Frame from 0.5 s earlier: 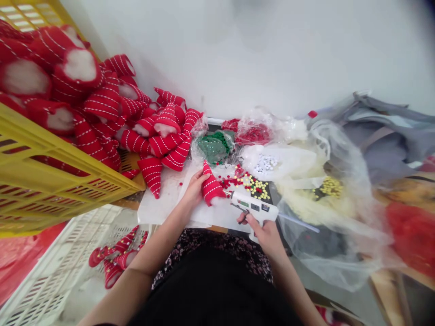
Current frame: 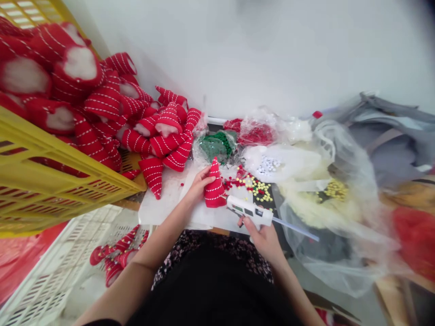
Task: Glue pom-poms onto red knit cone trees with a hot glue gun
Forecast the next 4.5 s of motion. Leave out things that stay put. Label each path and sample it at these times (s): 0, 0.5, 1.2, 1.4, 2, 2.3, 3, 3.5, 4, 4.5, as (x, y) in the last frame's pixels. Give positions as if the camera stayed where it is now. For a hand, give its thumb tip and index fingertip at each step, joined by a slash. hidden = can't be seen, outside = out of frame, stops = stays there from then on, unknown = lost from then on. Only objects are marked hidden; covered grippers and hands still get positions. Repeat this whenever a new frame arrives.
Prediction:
white hot glue gun: (251, 212) (247, 213) (245, 205) (244, 204) (251, 199) (249, 199) (240, 211) (246, 211) (242, 198) (240, 198)
right hand: (245, 217)/(240, 224) (241, 218)/(243, 226) (239, 210)/(239, 214) (238, 210)/(239, 213) (244, 203)/(241, 214) (243, 205)/(242, 216) (236, 215)/(238, 210) (240, 214)/(244, 211) (235, 204)/(237, 200) (234, 205)/(236, 202)

